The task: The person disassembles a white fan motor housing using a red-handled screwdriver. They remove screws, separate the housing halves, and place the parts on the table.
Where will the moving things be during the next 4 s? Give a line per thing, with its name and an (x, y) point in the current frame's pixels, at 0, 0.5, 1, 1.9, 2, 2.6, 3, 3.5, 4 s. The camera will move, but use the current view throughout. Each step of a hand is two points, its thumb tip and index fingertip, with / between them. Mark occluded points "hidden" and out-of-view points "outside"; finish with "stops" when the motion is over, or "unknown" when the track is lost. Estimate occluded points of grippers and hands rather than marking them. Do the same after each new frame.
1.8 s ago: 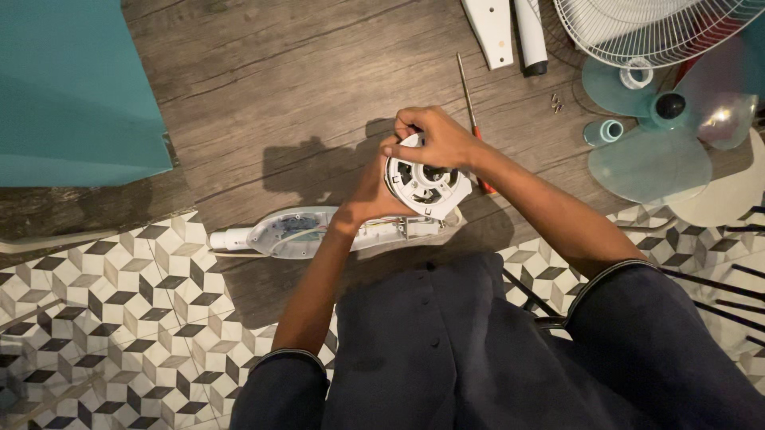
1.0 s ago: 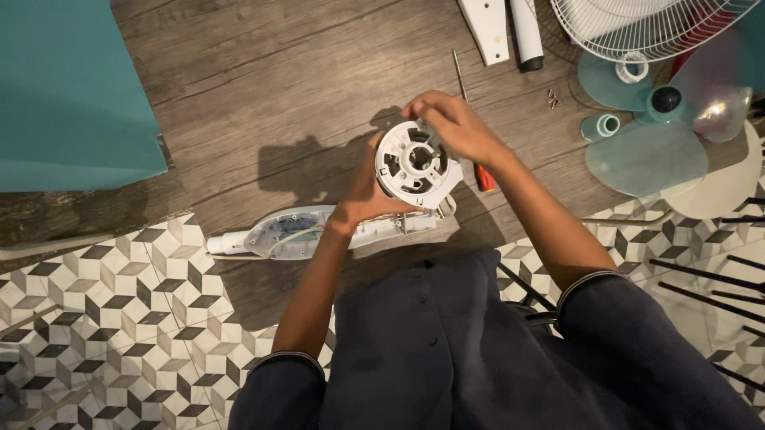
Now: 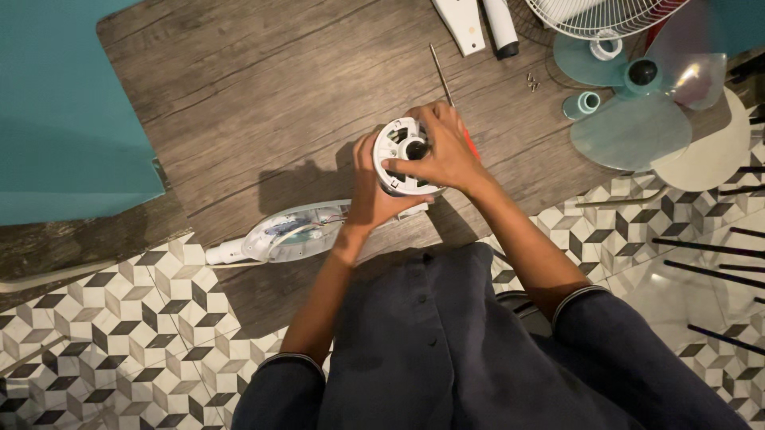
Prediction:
left hand: (430, 197)/(379, 130) (426, 196)/(379, 127) (426, 192)/(381, 124) (423, 194)/(376, 132) (422, 191)/(375, 128) (421, 195)/(383, 123) (417, 195)/(381, 120) (418, 191)/(383, 114) (411, 197)/(396, 138)
right hand: (388, 168)/(409, 121) (385, 168)/(404, 118) (395, 175)/(427, 119) (390, 180)/(421, 121) (405, 180)/(420, 119) (418, 138)/(419, 127) (418, 139)/(416, 128) (410, 123)/(405, 118) (411, 123)/(408, 121)

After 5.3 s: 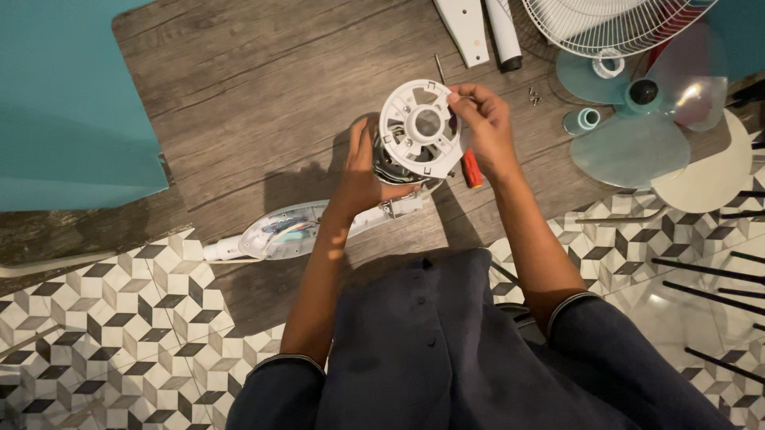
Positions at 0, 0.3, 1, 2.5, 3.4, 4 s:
round white slotted motor cover: (423, 127) (433, 117) (485, 103) (471, 131) (485, 129) (485, 129)
white fan motor housing with neck: (392, 208) (394, 207) (396, 198) (404, 195) (398, 199) (383, 193)
left hand: (420, 187)/(382, 114) (420, 192)/(381, 112) (419, 180)/(388, 98) (424, 173)/(394, 96) (421, 181)/(376, 98) (377, 215)/(371, 183)
right hand: (454, 98)/(448, 93) (468, 90)/(461, 87) (520, 96)/(518, 93) (496, 140)/(502, 131) (423, 174)/(431, 102) (430, 138)/(462, 118)

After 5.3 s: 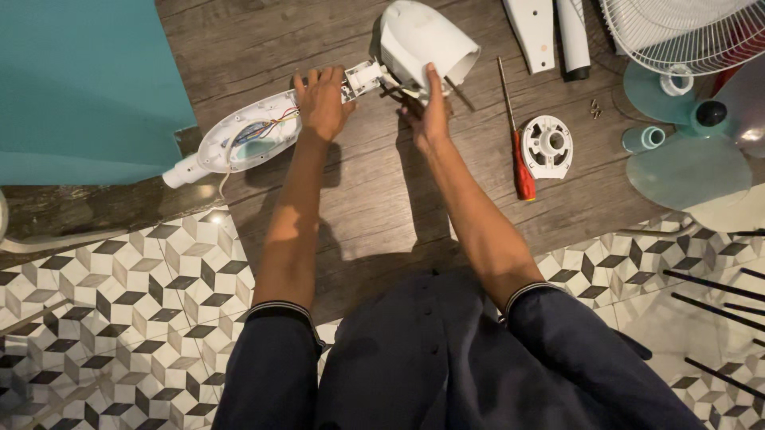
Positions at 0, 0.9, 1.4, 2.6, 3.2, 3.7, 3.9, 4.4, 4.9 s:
round white slotted motor cover: (547, 147) (547, 147) (547, 147) (549, 144) (549, 143) (575, 142) (602, 143) (575, 155) (561, 156)
red-handled screwdriver: (515, 136) (515, 136) (515, 136) (515, 136) (617, 163) (608, 163) (599, 162) (587, 160) (574, 158)
left hand: (355, 108)/(342, 72) (351, 107)/(330, 55) (376, 136)/(355, 94) (520, 192)/(513, 157) (544, 195)/(528, 156) (533, 189)/(533, 167) stops
right hand: (432, 71)/(425, 75) (409, 93)/(409, 93) (416, 118)/(413, 112) (558, 170)/(562, 161) (571, 170)/(567, 159) (597, 165)/(603, 149) (611, 171)/(626, 153) (570, 197)/(575, 188) (551, 200)/(598, 144)

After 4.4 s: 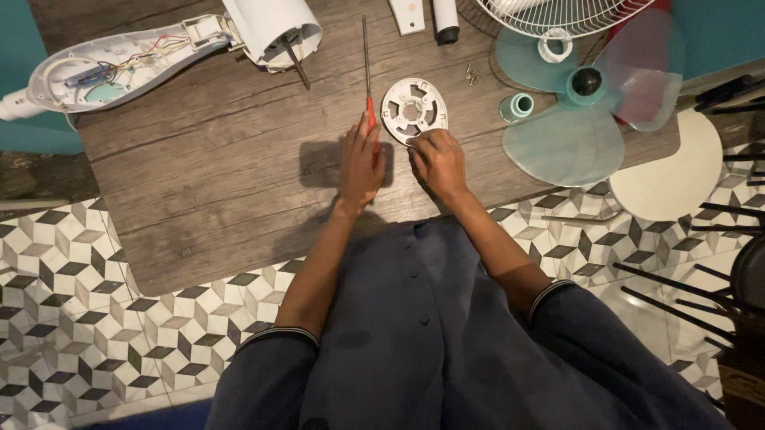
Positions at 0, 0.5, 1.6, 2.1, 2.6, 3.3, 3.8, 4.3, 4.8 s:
round white slotted motor cover: (414, 110) (406, 113) (415, 107) (417, 109) (419, 111) (420, 108) (430, 104) stops
left hand: (383, 150)/(378, 122) (381, 151)/(376, 122) (385, 149)/(373, 114) (402, 146)/(400, 108) (408, 146)/(404, 115) (405, 143)/(389, 105) (404, 145)/(388, 108) (401, 134)/(384, 102) (399, 137)/(386, 105)
right hand: (414, 153)/(414, 142) (402, 159)/(432, 98) (405, 147)/(443, 99) (408, 146)/(443, 100) (409, 145)/(441, 107) (408, 143)/(446, 104) (414, 138)/(452, 102) stops

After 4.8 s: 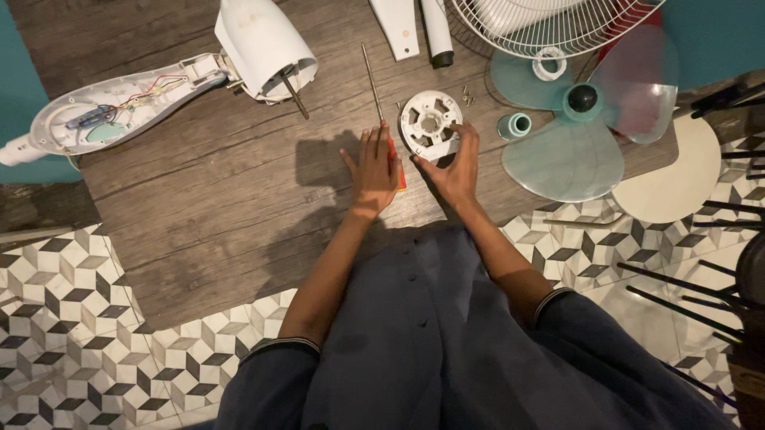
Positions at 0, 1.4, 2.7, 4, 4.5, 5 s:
round white slotted motor cover: (430, 124) (435, 122) (437, 127) (340, 111) (359, 116) (396, 123)
red-handled screwdriver: (382, 123) (383, 124) (385, 127) (389, 125) (486, 100) (495, 103)
left hand: (399, 157)/(384, 126) (394, 147)/(384, 131) (395, 154)/(379, 134) (323, 136)/(326, 128) (341, 139)/(343, 129) (373, 139)/(374, 129)
right hand: (417, 157)/(454, 124) (449, 137)/(450, 130) (451, 145)/(453, 138) (401, 175)/(407, 149) (534, 112)/(549, 99) (507, 100)/(537, 81)

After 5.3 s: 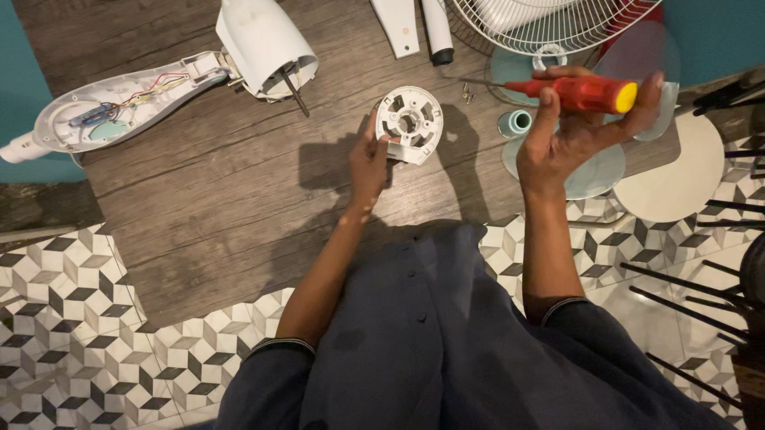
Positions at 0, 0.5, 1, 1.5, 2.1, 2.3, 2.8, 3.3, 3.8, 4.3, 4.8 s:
round white slotted motor cover: (409, 123) (421, 120) (422, 125) (422, 129) (418, 123) (417, 127) (404, 125) (376, 138) (337, 163) (302, 165) (280, 164)
red-handled screwdriver: (526, 87) (489, 103) (474, 98) (459, 100) (451, 92) (452, 94) (501, 85) (464, 121) (400, 165) (376, 162) (365, 158)
left hand: (387, 139)/(372, 111) (396, 129)/(388, 102) (397, 135)/(390, 107) (398, 137)/(393, 108) (392, 134)/(386, 106) (393, 135)/(388, 107) (382, 138)/(372, 110) (356, 155)/(347, 137) (319, 181)/(311, 167) (281, 179)/(276, 165) (259, 177)/(255, 165)
right hand: (539, 89)/(635, 77) (504, 100)/(588, 72) (462, 101)/(540, 67) (453, 99)/(508, 60) (441, 101)/(498, 62) (447, 99)/(508, 64) (534, 71)/(631, 62) (519, 116)/(547, 118) (442, 159)/(462, 165) (416, 163)/(431, 172) (407, 159)/(417, 168)

